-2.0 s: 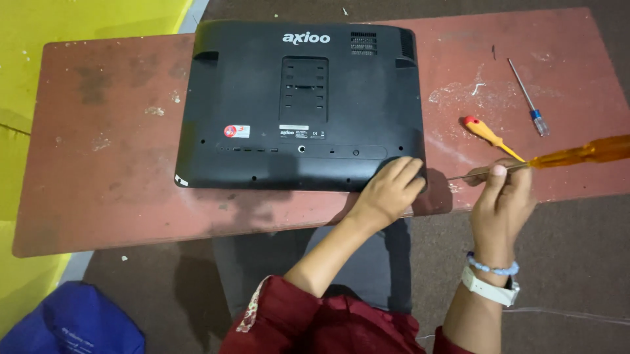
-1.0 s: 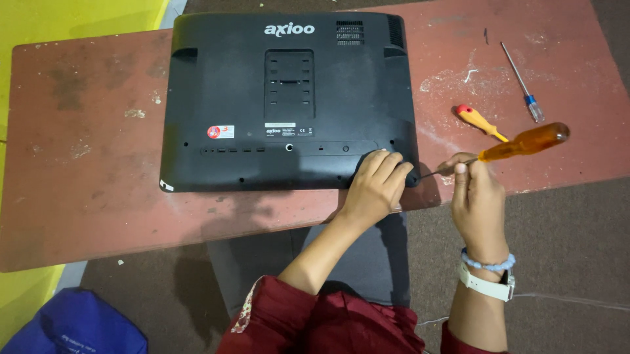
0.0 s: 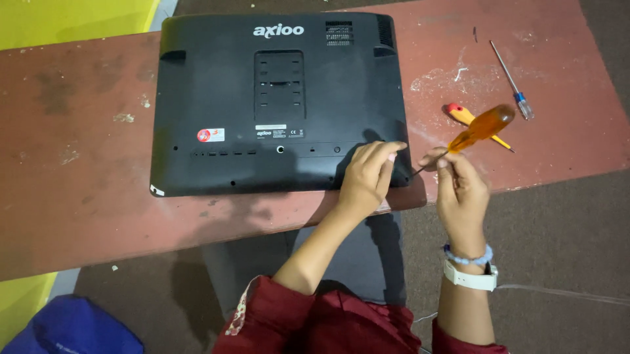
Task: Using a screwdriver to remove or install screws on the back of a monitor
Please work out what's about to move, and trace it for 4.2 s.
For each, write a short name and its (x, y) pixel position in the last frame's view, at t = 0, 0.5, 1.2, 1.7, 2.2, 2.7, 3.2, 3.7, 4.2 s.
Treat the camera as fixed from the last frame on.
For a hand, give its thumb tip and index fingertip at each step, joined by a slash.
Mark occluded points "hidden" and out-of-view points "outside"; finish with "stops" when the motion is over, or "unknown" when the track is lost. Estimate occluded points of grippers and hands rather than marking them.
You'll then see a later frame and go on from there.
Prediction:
large orange-handled screwdriver: (459, 146) (409, 144) (483, 142) (473, 141) (475, 155) (469, 152) (492, 161) (516, 168) (363, 156)
left hand: (393, 159)/(406, 147) (409, 175)/(415, 163) (396, 145)/(391, 134) (399, 149)/(394, 140) (418, 174)/(416, 171) (423, 178)/(411, 171) (405, 158)/(410, 154) (410, 186)/(406, 170) (297, 202)/(295, 191)
right hand: (440, 159)/(429, 152) (422, 164)/(423, 157) (443, 161)/(439, 159) (437, 159)/(428, 160) (436, 159)/(433, 167) (435, 159)/(432, 163) (455, 162)/(438, 171) (475, 162)/(471, 160) (337, 165)/(334, 161)

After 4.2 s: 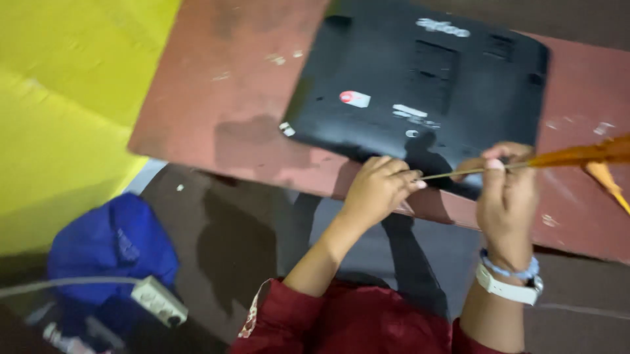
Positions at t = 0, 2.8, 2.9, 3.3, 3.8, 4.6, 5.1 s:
large orange-handled screwdriver: (534, 161) hidden hidden (605, 243) (563, 190) (520, 170) (562, 160)
left hand: (422, 184)/(421, 173) (192, 139)/(184, 132) (190, 138)/(181, 131) (174, 152)/(160, 132) (173, 155)/(159, 135) (587, 183)/(595, 163) (597, 179)/(607, 161)

